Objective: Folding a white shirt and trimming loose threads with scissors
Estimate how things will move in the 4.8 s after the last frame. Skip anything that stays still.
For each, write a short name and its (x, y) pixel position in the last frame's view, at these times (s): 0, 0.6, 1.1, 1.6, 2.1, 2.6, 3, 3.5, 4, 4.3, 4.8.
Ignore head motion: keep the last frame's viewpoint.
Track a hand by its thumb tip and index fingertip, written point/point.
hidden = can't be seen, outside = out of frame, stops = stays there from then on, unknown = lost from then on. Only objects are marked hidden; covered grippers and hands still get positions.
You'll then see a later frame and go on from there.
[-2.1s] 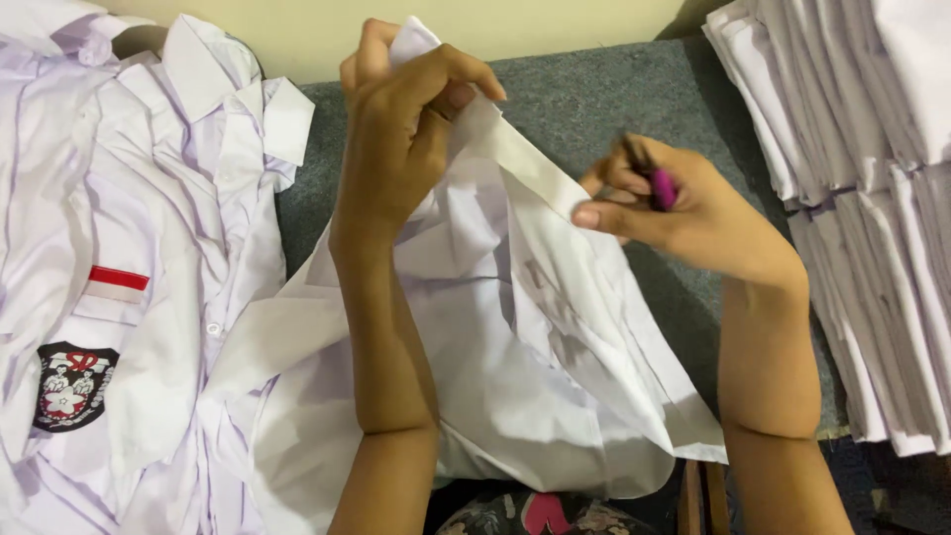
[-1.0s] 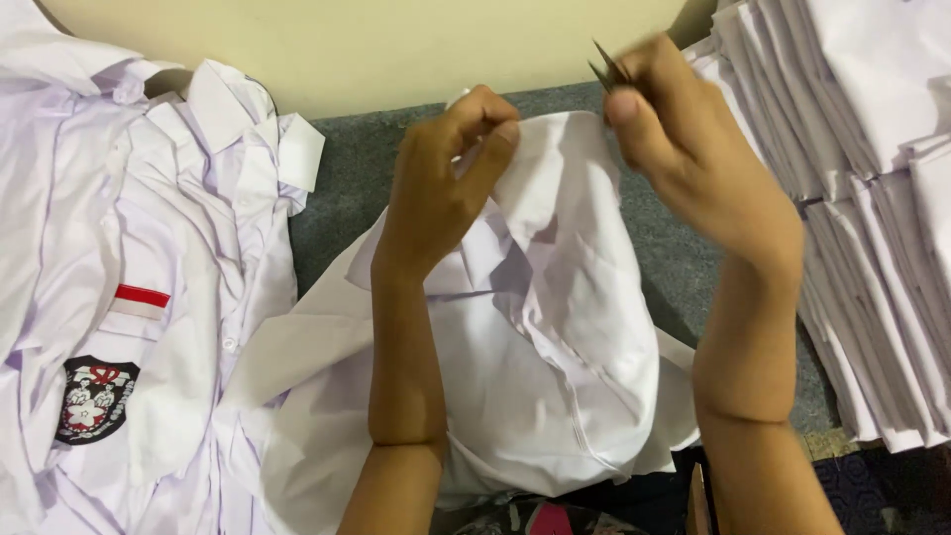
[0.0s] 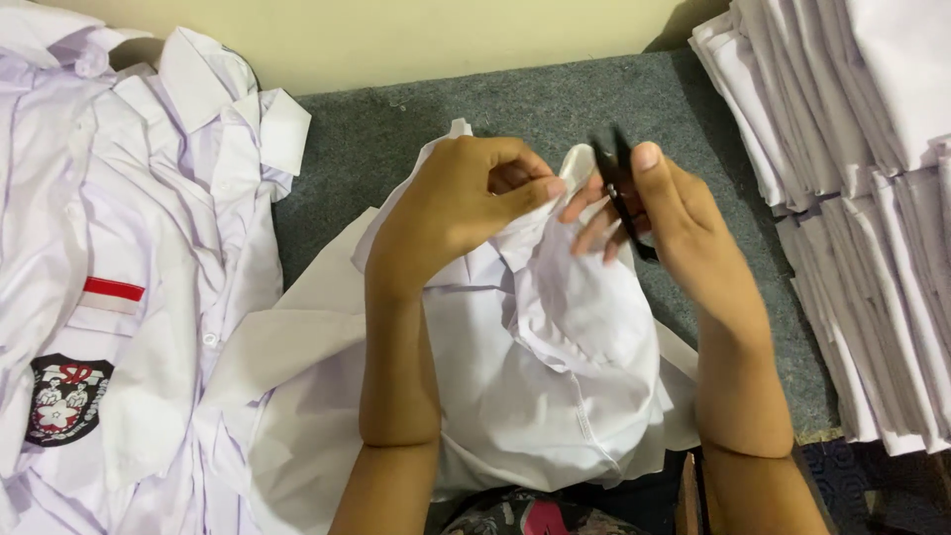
black and pink thread snips: (624, 196) (612, 245) (606, 243) (606, 239) (602, 234) (603, 228) (599, 221) (608, 222) (651, 217) (650, 213) (667, 199)
left hand: (562, 189)/(555, 196) (550, 183)/(548, 214) (550, 184)/(547, 202) (559, 184)/(553, 201) (559, 177)/(555, 192) (558, 174)/(553, 187) (560, 188)/(556, 174) (559, 183)/(565, 156) (599, 186)/(585, 154) (602, 216)/(622, 179) (601, 206)/(604, 203)
right hand: (641, 150)/(579, 198) (606, 206)/(583, 257) (602, 203)/(583, 259) (607, 198)/(584, 257) (606, 197)/(572, 241) (609, 191)/(572, 240) (607, 181)/(599, 244) (615, 189)/(609, 250) (606, 202)/(615, 192) (625, 198)/(625, 198) (631, 187)/(635, 191)

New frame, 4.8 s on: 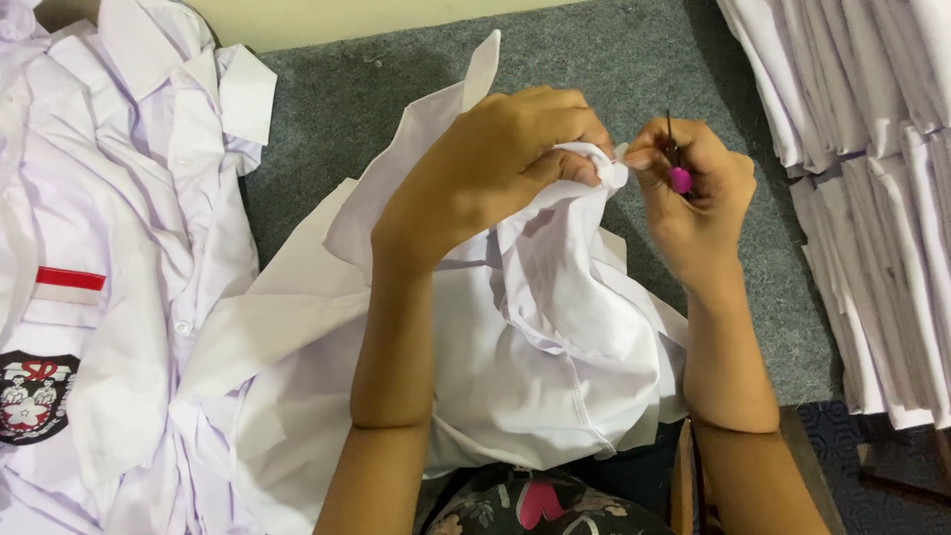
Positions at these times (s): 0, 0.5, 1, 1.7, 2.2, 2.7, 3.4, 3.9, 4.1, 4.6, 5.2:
white uniform shirt: (483, 309) (484, 308) (484, 306) (485, 309) (489, 324) (496, 369) (560, 507) (479, 438) (490, 477) (476, 455) (474, 479)
black and pink thread snips: (676, 160) (639, 171) (647, 181) (682, 139) (611, 190) (712, 338) outside outside outside outside outside
left hand: (600, 172)/(603, 168) (581, 147)/(581, 146) (594, 159)/(589, 163) (587, 158)/(592, 162) (514, 118)/(561, 150) (565, 263)/(598, 289) (732, 505)/(722, 443) (579, 492)/(595, 493) outside/(628, 525) outside/(602, 518) outside/(591, 518)
right hand: (635, 147)/(639, 151) (630, 180)/(642, 162) (615, 191)/(639, 176) (686, 151)/(693, 137) (588, 208)/(586, 227) (664, 345)/(667, 325) outside (724, 480)/(730, 476) outside/(648, 498) (693, 506)/(692, 497) (656, 524)/outside

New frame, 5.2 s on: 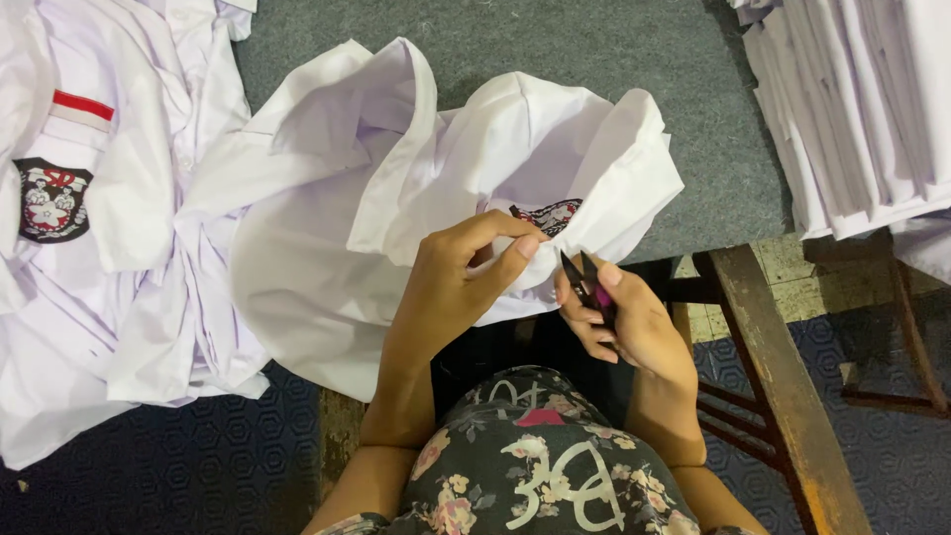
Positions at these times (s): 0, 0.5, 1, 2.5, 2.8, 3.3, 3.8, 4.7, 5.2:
black and pink thread snips: (591, 290) (589, 298) (588, 309) (587, 307) (581, 307) (583, 305) (579, 306) (584, 308) (589, 310)
left hand: (532, 242)/(542, 238) (532, 256)/(538, 247) (540, 264)/(549, 261) (545, 261)/(551, 264) (541, 257)/(547, 262) (539, 257)/(549, 262) (531, 260)/(540, 270) (534, 259)/(537, 266) (539, 262)/(543, 268)
right hand: (602, 256)/(562, 306) (601, 288)/(552, 288) (598, 277)/(588, 355) (596, 279)/(584, 341) (590, 288)/(577, 338) (594, 288)/(567, 326) (587, 287)/(562, 327) (588, 281)/(579, 346) (593, 281)/(589, 352)

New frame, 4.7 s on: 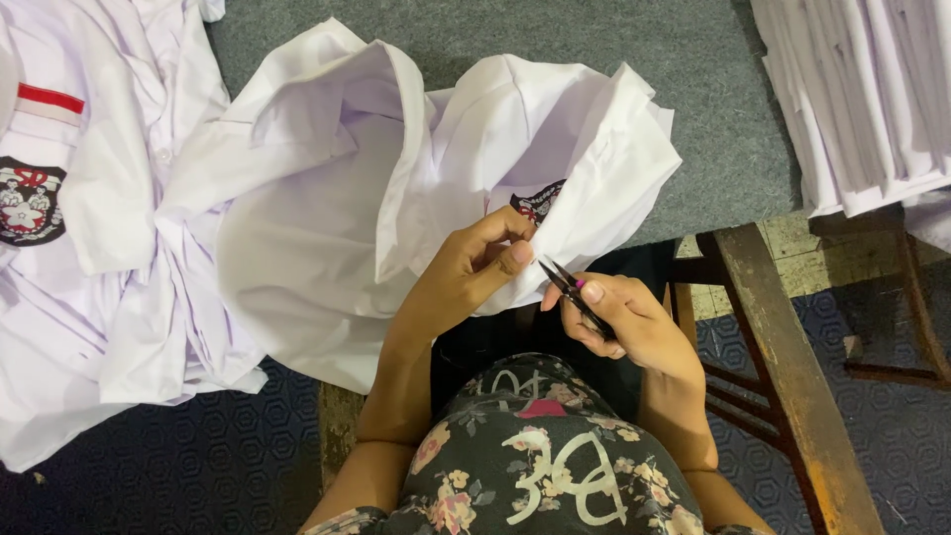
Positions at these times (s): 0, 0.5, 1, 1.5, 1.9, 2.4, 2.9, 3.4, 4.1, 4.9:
black and pink thread snips: (576, 297) (581, 300) (585, 305) (581, 303) (578, 301) (582, 302) (582, 303) (585, 305) (589, 301) (607, 303)
left hand: (524, 247)/(528, 253) (530, 249)/(534, 255) (534, 254)/(537, 255) (530, 253)/(537, 258) (539, 251)/(545, 260) (540, 252)/(548, 258) (544, 259)/(553, 270) (547, 270)/(555, 268) (546, 299)/(550, 265) (545, 295)/(547, 272)
right hand: (580, 269)/(572, 336) (585, 269)/(582, 343) (587, 272)/(583, 357) (586, 277)/(573, 345) (587, 281)/(570, 332) (593, 281)/(578, 339) (589, 282)/(578, 338) (596, 286)/(571, 327) (603, 280)/(594, 324) (617, 297)/(585, 321)

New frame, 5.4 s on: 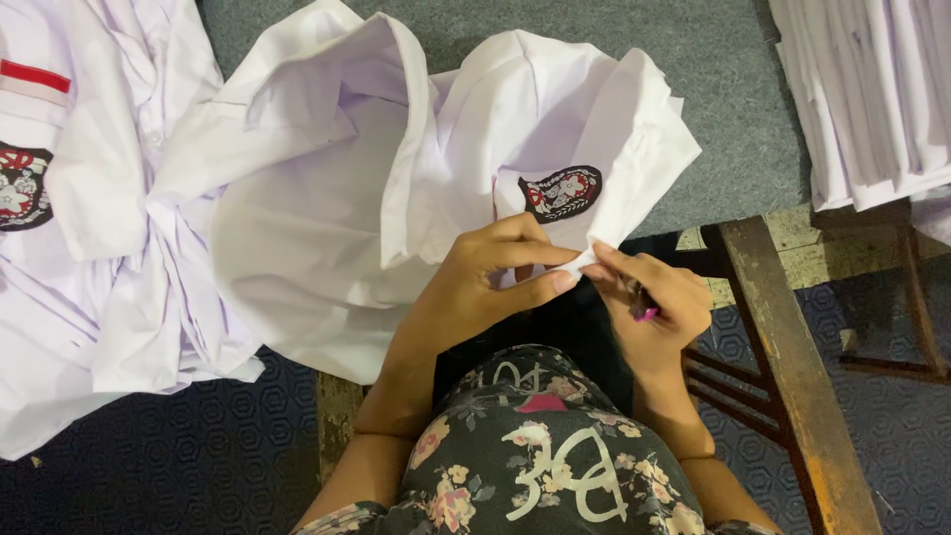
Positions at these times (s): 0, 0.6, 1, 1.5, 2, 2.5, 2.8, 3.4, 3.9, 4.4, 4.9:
black and pink thread snips: (639, 297) (623, 330) (633, 302) (644, 280) (628, 287) (628, 288) (657, 287) (721, 263) (711, 169) (694, 142) (759, 173)
left hand: (574, 286)/(584, 267) (582, 282)/(590, 263) (589, 282)/(611, 260) (577, 274)/(598, 239) (582, 272)/(601, 247) (579, 270)/(598, 242) (574, 268)/(592, 240) (538, 267)/(555, 246) (423, 275)/(452, 291) (540, 231)/(546, 219) (576, 255)/(568, 242)
right hand: (578, 257)/(589, 251) (606, 257)/(605, 273) (605, 255)/(607, 270) (621, 287)/(648, 241) (603, 284)/(630, 256) (606, 283)/(626, 262) (627, 289)/(659, 248) (684, 231)/(683, 246) (665, 149)/(689, 129) (658, 133)/(676, 120) (713, 146)/(738, 157)

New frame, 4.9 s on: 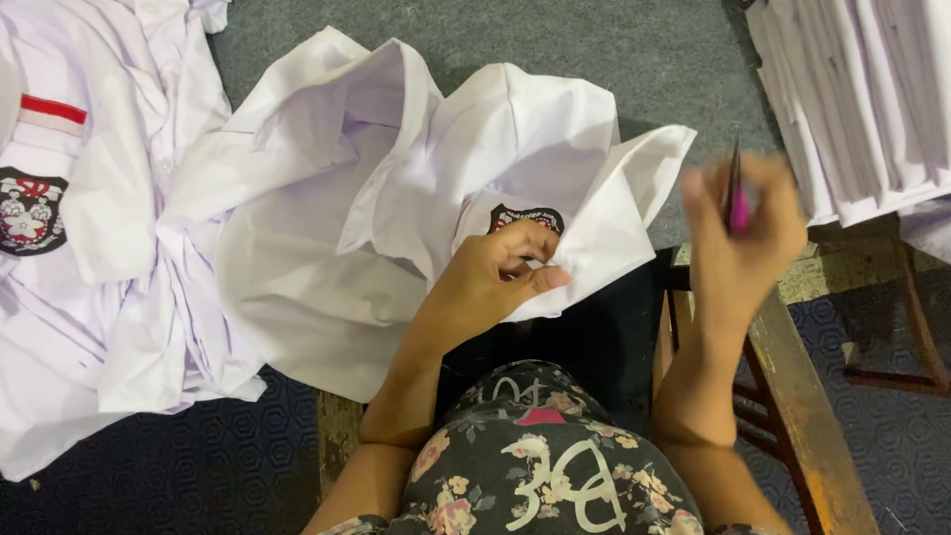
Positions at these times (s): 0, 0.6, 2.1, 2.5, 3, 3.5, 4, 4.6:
white uniform shirt: (431, 201) (438, 202) (447, 195) stops
black and pink thread snips: (737, 196) (672, 278) (622, 313) (622, 312) (616, 315) stops
left hand: (566, 275)/(560, 263) (567, 271)/(576, 276) (573, 273)/(577, 278) (575, 273)/(582, 266) (577, 276)/(584, 268) (576, 275)/(583, 267) (574, 277)/(582, 271) (582, 279)/(591, 276)
right hand: (693, 171)/(717, 181) (593, 276)/(649, 285) (646, 288)/(602, 347) (643, 276)/(606, 355) (633, 284)/(611, 363) (639, 294)/(594, 348) (637, 296)/(582, 343) (638, 293)/(587, 343)

